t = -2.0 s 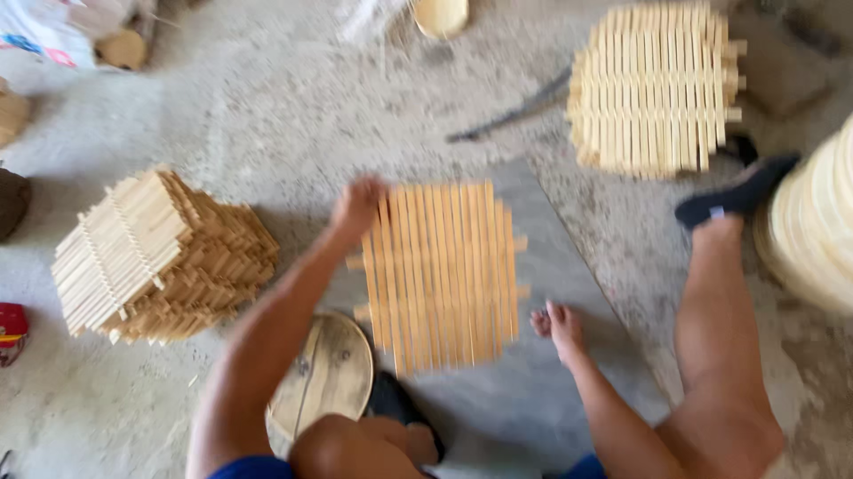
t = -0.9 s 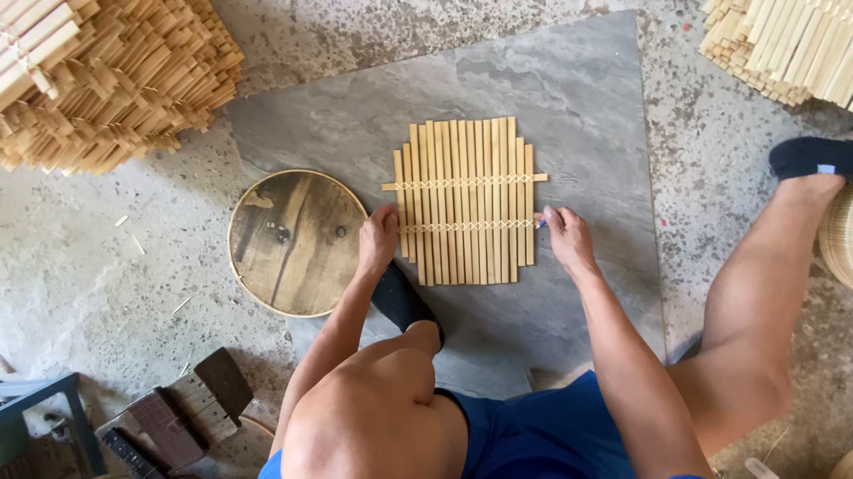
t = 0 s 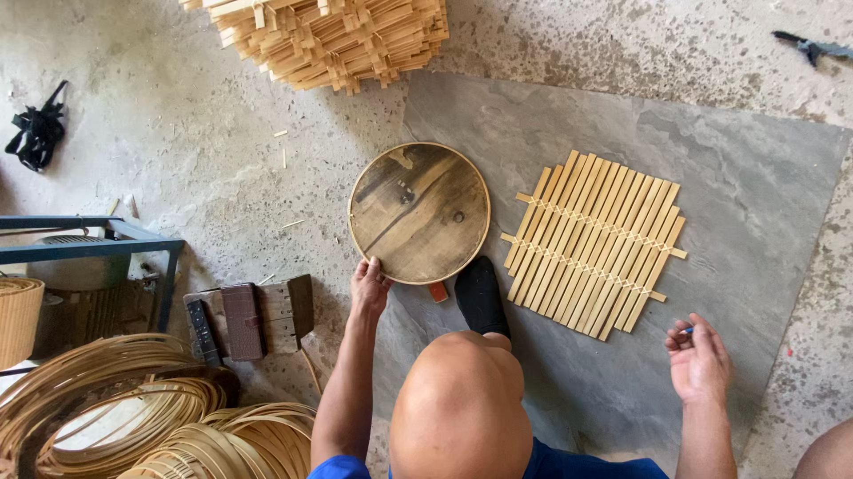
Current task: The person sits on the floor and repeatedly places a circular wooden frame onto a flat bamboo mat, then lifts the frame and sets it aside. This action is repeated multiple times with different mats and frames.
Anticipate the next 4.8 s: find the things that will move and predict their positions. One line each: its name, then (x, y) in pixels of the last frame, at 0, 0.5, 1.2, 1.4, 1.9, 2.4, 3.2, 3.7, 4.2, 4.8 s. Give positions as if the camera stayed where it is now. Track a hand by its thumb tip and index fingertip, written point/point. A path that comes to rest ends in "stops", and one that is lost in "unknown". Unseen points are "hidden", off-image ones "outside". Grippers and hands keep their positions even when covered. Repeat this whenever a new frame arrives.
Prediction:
round wooden frame: (418, 213) (545, 246) (616, 246) (612, 255) (615, 240) (609, 237) (613, 221) (611, 229) stops
small blue marking pen: (686, 329) (686, 347) (670, 312) (683, 305) (693, 291) (683, 304) (690, 287) stops
left hand: (373, 258)/(376, 256) (467, 230)/(474, 232) (530, 260)/(538, 251) (521, 244)/(528, 241) (526, 232)/(523, 229) (526, 219)/(524, 216) (529, 209)/(524, 206) (521, 212)/(520, 209) stops
right hand: (703, 323)/(693, 315) (701, 345)/(697, 340) (678, 306)/(679, 304) (688, 298)/(689, 295) (694, 284)/(700, 285) (693, 295)/(691, 295) (700, 287)/(693, 285) (703, 287)/(695, 287) stops

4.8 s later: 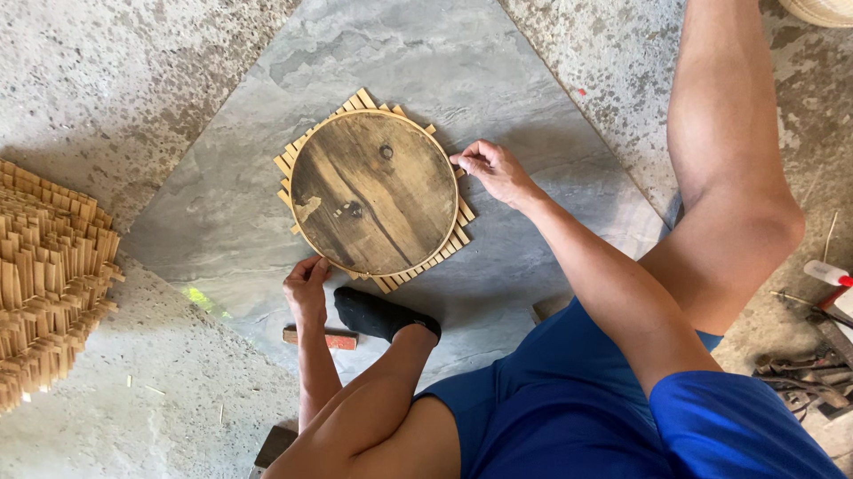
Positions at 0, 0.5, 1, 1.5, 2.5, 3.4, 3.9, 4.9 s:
small blue marking pen: (458, 165) (456, 163) (475, 159) (493, 156) (485, 154) (468, 160) (468, 156) (310, 183)
left hand: (323, 260)/(322, 256) (323, 260)/(322, 256) (326, 259)/(328, 255) (327, 263)/(326, 257) (325, 258)/(324, 254) (317, 255)/(316, 252) (396, 215)/(362, 169) (400, 198)/(375, 159)
right hand: (461, 160)/(462, 164) (459, 159)/(461, 163) (472, 155)/(471, 154) (489, 140)/(489, 139) (482, 140)/(483, 140) (469, 152)/(468, 154) (466, 148)/(464, 151) (316, 177)/(313, 172)

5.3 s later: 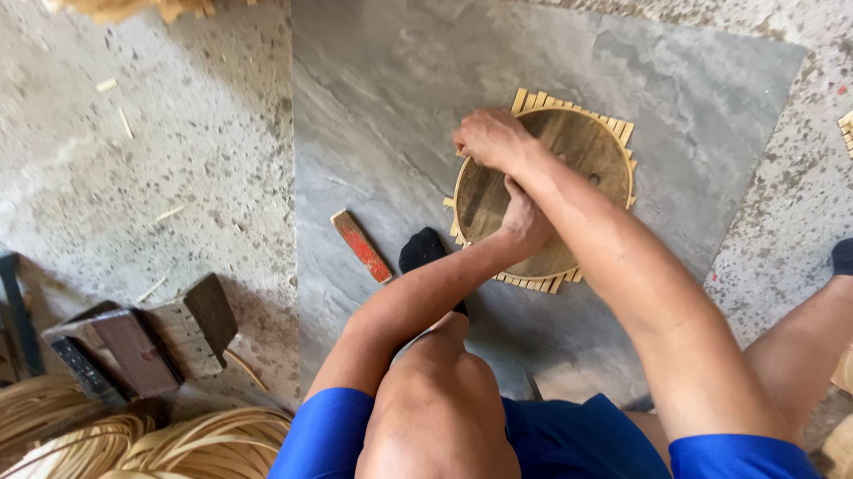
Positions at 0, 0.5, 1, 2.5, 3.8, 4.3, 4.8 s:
round wooden frame: (544, 193) (543, 191) (538, 193) (507, 175) (534, 177) (515, 178) (514, 174)
small blue marking pen: (460, 149) (481, 129) (566, 102) (607, 259) hidden hidden (470, 252)
left hand: (554, 220)/(565, 176) (553, 214)/(572, 183) (546, 243)/(576, 177) (531, 241)/(568, 171) (551, 195)/(577, 161) (526, 197)/(573, 165) (527, 192)/(578, 164)
right hand: (465, 149)/(465, 149) (488, 122)/(483, 121) (570, 99)/(567, 97) (607, 260)/(611, 256) (474, 266)/(474, 258) (449, 244)/(451, 242) (468, 263)/(468, 255)

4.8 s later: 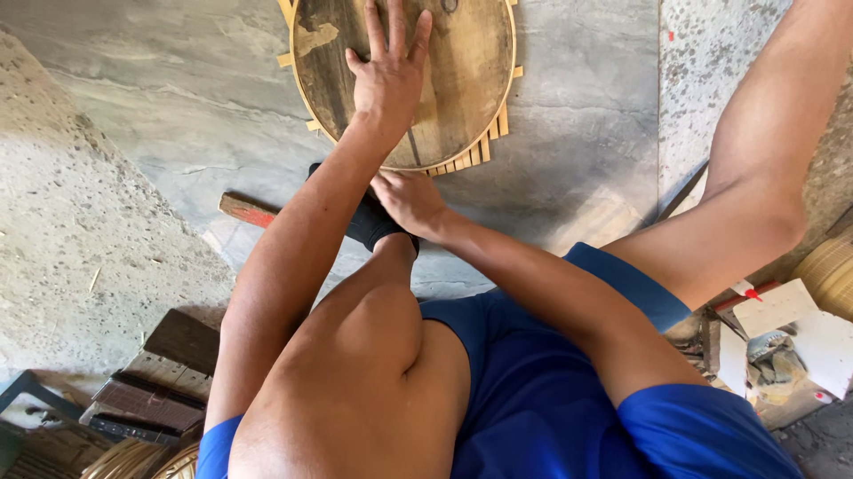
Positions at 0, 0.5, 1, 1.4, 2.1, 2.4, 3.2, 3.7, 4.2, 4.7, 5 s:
round wooden frame: (403, 61) (405, 51) (410, 41) (423, 63) (222, 157) (217, 229) stops
bamboo slat mat: (403, 64) (403, 64) (403, 64) (403, 64) (403, 64) (403, 64) (380, 77) hidden outside hidden hidden
small blue marking pen: (377, 177) (455, 169) (506, 117) (554, 47) (335, 183) (454, 95) (549, 72) (543, 105) (525, 105) (506, 104) (508, 90)
left hand: (399, 77)/(426, 8) (398, 85)/(429, 9) (414, 114)/(428, 6) (412, 106)/(404, 34) (104, 133)/(80, 142) (294, 121)/(292, 111) (290, 121)/(300, 120) outside outside outside outside
right hand: (382, 189)/(378, 181) (465, 179)/(454, 170) (516, 119)/(502, 120) (562, 45)/(557, 42) (342, 182)/(341, 187) (462, 106)/(460, 87) (563, 72)/(551, 71) (534, 99)/(524, 102) (534, 108)/(526, 112) (505, 100)/(504, 99) (510, 88)/(508, 88)

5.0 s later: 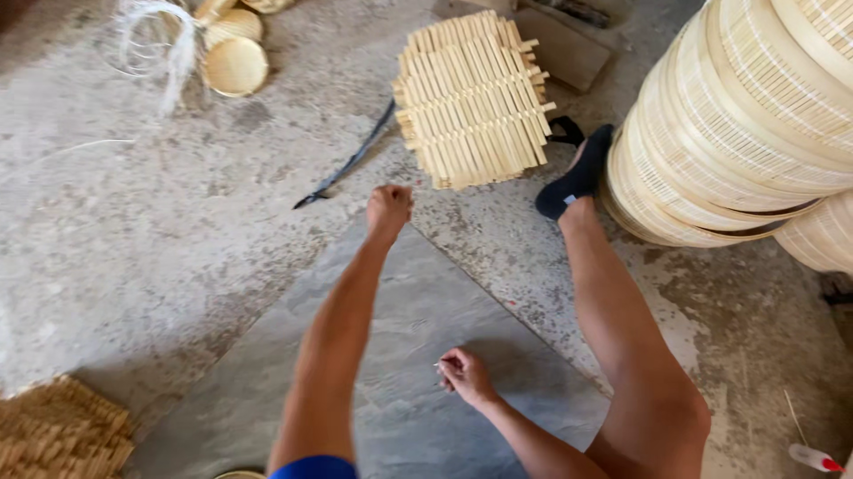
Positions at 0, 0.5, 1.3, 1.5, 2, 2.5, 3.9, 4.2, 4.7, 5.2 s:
round wooden frame: (240, 475) (240, 475) (240, 475) (240, 475) (240, 475) (240, 475) (324, 401) (323, 393) (337, 388) (334, 387)
bamboo slat mat: (476, 102) (428, 110) (302, 400) (297, 363) (326, 362) (334, 389) stops
small blue marking pen: (440, 365) (440, 362) (407, 359) (395, 339) (384, 338) (440, 350) (385, 396) (393, 376) (399, 372) (403, 375)
left hand: (406, 190)/(410, 202) (387, 161)/(391, 165) (211, 456)/(237, 446) (222, 427)/(234, 424) (286, 410)/(290, 406) outside outside outside (345, 472)/(344, 464) (283, 467)/(280, 464)
right hand: (440, 364)/(440, 363) (440, 358)/(438, 355) (409, 348)/(407, 357) (394, 333)/(400, 341) (379, 330)/(388, 331) (439, 340)/(440, 348) (384, 394)/(385, 395) (397, 371)/(393, 373) (399, 368)/(398, 366) (403, 372)/(404, 367)

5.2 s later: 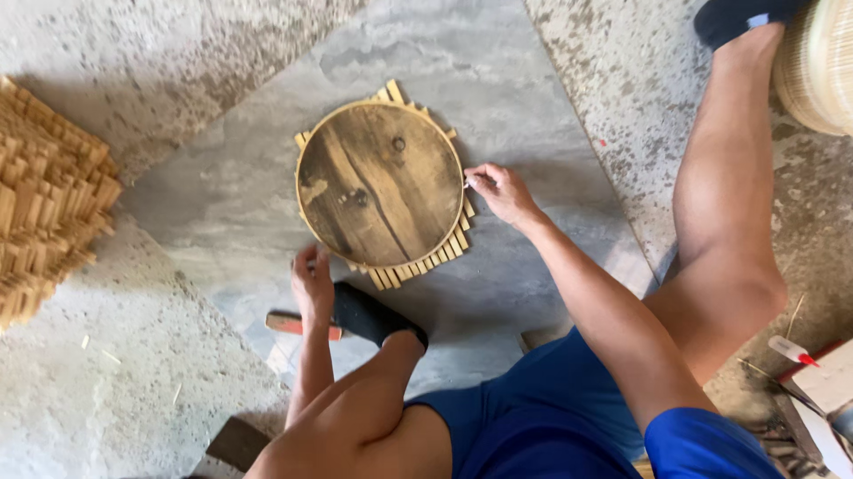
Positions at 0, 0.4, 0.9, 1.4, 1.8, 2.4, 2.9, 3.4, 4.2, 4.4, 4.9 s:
round wooden frame: (380, 184) (378, 185) (375, 192) (372, 190) (376, 189) (399, 192) (414, 178) (411, 175) (411, 171) (402, 179) (379, 188)
small blue marking pen: (468, 184) (468, 191) (469, 191) (472, 181) (474, 181) (487, 177) (498, 174) (500, 167) (502, 166) (493, 169) (469, 175)
left hand: (322, 254)/(317, 252) (318, 243)/(314, 240) (319, 248)/(316, 244) (314, 243)/(314, 241) (316, 242)/(317, 241) (326, 248)/(326, 247) (322, 244)/(324, 240) (323, 240)/(324, 236) (323, 237)/(324, 234) (310, 240)/(314, 237) (307, 237)/(306, 234)
right hand: (470, 180)/(468, 175) (470, 188)/(466, 183) (472, 185)/(468, 188) (473, 175)/(468, 178) (476, 176)/(473, 182) (484, 180)/(479, 183) (501, 165)/(497, 168) (504, 159)/(502, 163) (502, 157)/(501, 160) (493, 164)/(489, 169) (472, 169)/(467, 172)

